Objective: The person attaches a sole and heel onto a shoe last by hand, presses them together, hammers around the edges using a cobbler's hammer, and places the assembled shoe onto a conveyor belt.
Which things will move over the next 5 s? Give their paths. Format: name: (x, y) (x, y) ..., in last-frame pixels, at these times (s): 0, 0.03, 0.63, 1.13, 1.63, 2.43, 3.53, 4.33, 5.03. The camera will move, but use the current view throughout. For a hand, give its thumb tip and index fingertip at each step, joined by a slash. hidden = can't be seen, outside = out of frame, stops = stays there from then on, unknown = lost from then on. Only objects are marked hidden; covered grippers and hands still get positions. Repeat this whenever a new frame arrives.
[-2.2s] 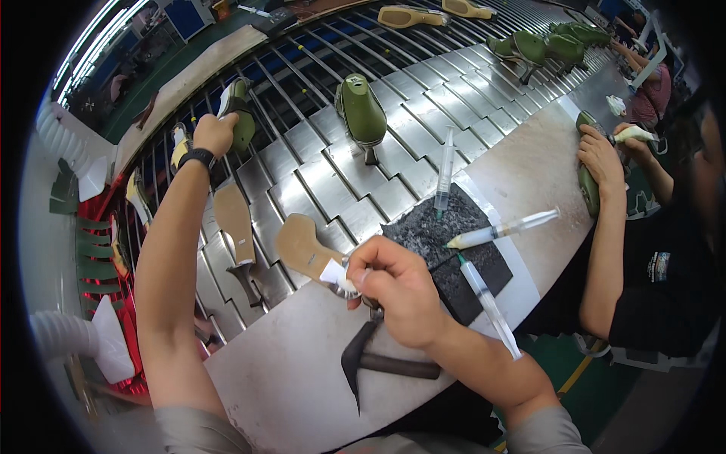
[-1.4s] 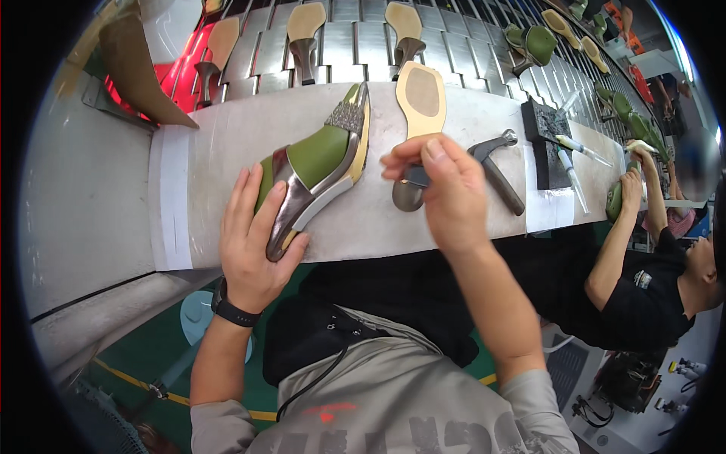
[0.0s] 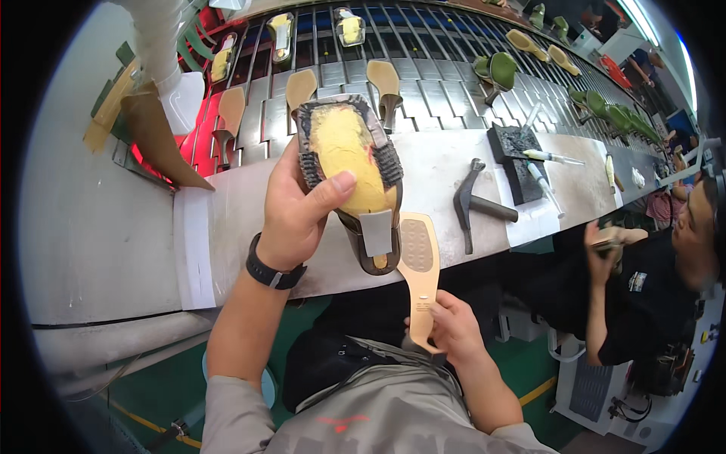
green shoe last with metallic upper: (352, 176) (359, 175) (354, 184) (362, 204) (342, 220) (361, 219) (353, 262) (318, 256) (394, 223)
tan sole with metallic high heel: (420, 278) (423, 278) (394, 260) (406, 280) (396, 264) (419, 218) (368, 323) (263, 292) (402, 262)
left hand: (341, 161)/(340, 118) (350, 159)/(347, 116) (373, 200)/(390, 157) (356, 192)/(401, 191) (386, 274)/(409, 188) (334, 106)/(418, 113) (313, 281)/(339, 261) (292, 256)/(252, 225) (275, 156)/(322, 166)
right hand: (437, 302)/(428, 289) (427, 298)/(418, 287) (404, 283)/(374, 288) (420, 289)/(384, 306) (417, 289)/(380, 300) (451, 206)/(406, 220) (370, 340)/(373, 334) (312, 330)/(330, 329) (501, 171)/(482, 143)

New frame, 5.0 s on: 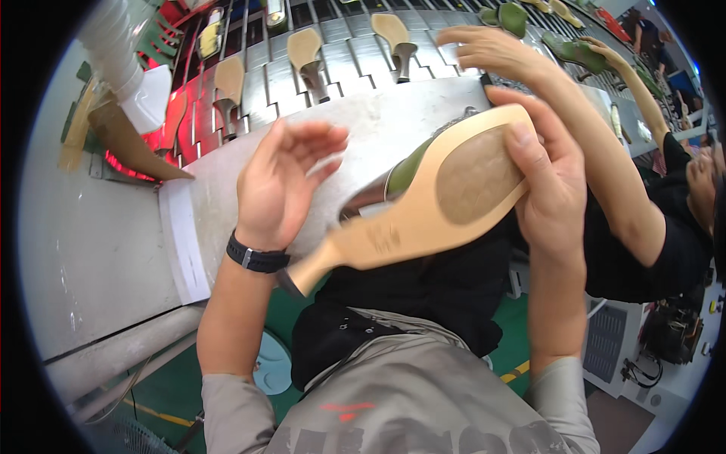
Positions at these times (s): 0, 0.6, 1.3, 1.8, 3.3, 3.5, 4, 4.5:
green shoe last with metallic upper: (403, 176) (333, 216) (298, 172) (295, 168) (327, 208) (334, 210) (332, 213) (341, 213)
tan sole with metallic high heel: (414, 216) (361, 225) (315, 215) (311, 212) (350, 193) (355, 196) (355, 199) (366, 200)
left hand: (271, 120)/(321, 124) (306, 108)/(360, 135) (238, 150)/(341, 159) (235, 153)/(338, 162) (303, 87)/(349, 118) (317, 77)/(349, 118) (309, 80)/(349, 117) (319, 76)/(352, 116)
right hand: (513, 118)/(490, 89) (357, 195)/(346, 143) (335, 223)/(326, 195) (329, 224)/(321, 194) (325, 166)/(348, 154) (323, 167)/(349, 158) (327, 172)/(347, 170) (336, 184)/(354, 150)

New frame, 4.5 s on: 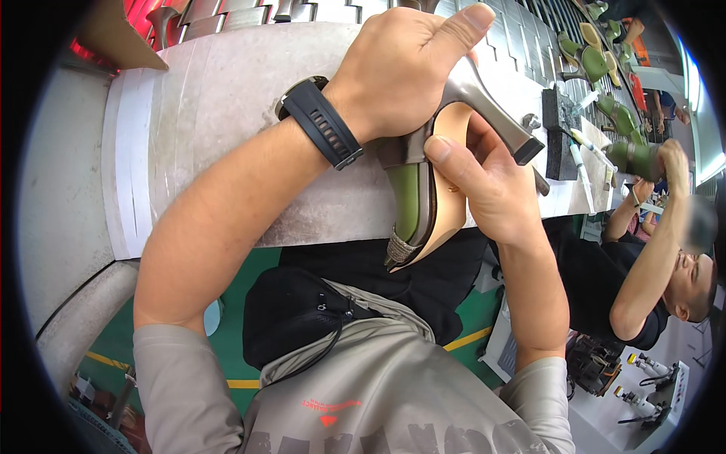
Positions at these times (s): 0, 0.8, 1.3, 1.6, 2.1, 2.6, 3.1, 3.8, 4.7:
green shoe last with metallic upper: (406, 179) (412, 172) (425, 134) (424, 142) (426, 138) (432, 128) (437, 127) (450, 127) (463, 141)
tan sole with metallic high heel: (448, 176) (455, 157) (425, 177) (415, 186) (414, 186) (420, 178) (429, 175) (442, 163) (477, 158)
cobbler's hammer: (538, 176) (538, 176) (538, 176) (538, 176) (538, 176) (538, 176) (538, 176) (538, 176) (600, 154)
left hand: (490, 15)/(464, 72) (492, 16)/(471, 71) (392, 225)/(366, 159) (395, 194)/(390, 158) (390, 184)/(397, 163) (402, 178)/(405, 159) (409, 169)/(399, 151) (434, 165)/(451, 96) (447, 168)/(500, 83)
right hand: (426, 144)/(430, 105) (440, 172)/(439, 116) (447, 171)/(479, 109) (430, 187)/(459, 168) (419, 184)/(449, 171) (442, 166)/(465, 154) (445, 172)/(468, 164) (461, 163)/(472, 95) (570, 128)/(549, 109)

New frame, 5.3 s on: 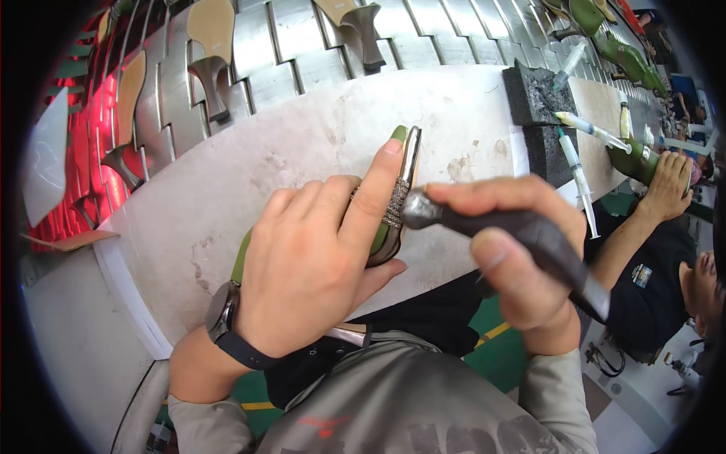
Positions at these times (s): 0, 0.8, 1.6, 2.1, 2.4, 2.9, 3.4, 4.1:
green shoe last with metallic upper: (380, 227) (379, 232) (346, 237) (352, 236) (330, 242) (351, 215) (347, 390) (235, 407)
tan sole with metallic high heel: (394, 244) (386, 250) (356, 285) (360, 285) (345, 292) (377, 230) (395, 391) (275, 401)
cobbler's hammer: (510, 233) (447, 336) (384, 368) (371, 374) (456, 350) (480, 158) outside outside
left hand: (376, 263)/(394, 137) (372, 252)/(387, 139) (347, 256)/(344, 192) (351, 255)/(350, 191) (350, 264)/(334, 182) (374, 249)/(349, 144) (401, 374)/(428, 374) (363, 411)/outside
right hand: (467, 242)/(461, 199) (398, 317)/(406, 283) (341, 356)/(343, 331) (339, 344)/(347, 328) (402, 335)/(420, 297) (456, 101)/(437, 105) outside outside

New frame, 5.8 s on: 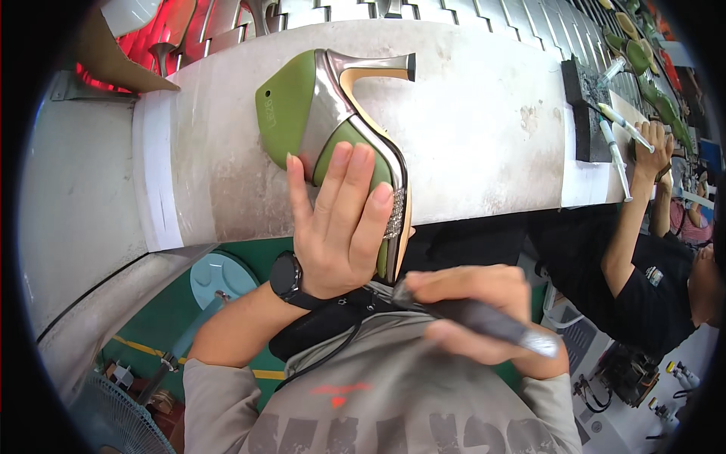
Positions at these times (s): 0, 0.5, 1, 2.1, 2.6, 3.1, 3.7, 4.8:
green shoe last with metallic upper: (329, 136) (325, 139) (328, 142) (333, 150) (337, 165) (359, 178) (360, 180) outside
tan sole with metallic high heel: (374, 123) (374, 131) (376, 135) (375, 138) (364, 141) (403, 167) (403, 198) outside
cobbler's hammer: (476, 318) (517, 241) (506, 176) (445, 69) (434, 67) (595, 224) (497, 195) (511, 133)
left hand: (410, 221)/(384, 175) (392, 229)/(395, 201) (399, 229)/(401, 209) (362, 205)/(336, 58) (347, 208)/(323, 59) (373, 205)/(397, 132) (373, 205)/(386, 125) outside
right hand: (432, 320)/(433, 285) (466, 245)/(462, 196) (486, 140)/(460, 144) outside/(407, 10) outside/(388, 22) (646, 206)/(621, 185) (551, 143)/(483, 131) outside

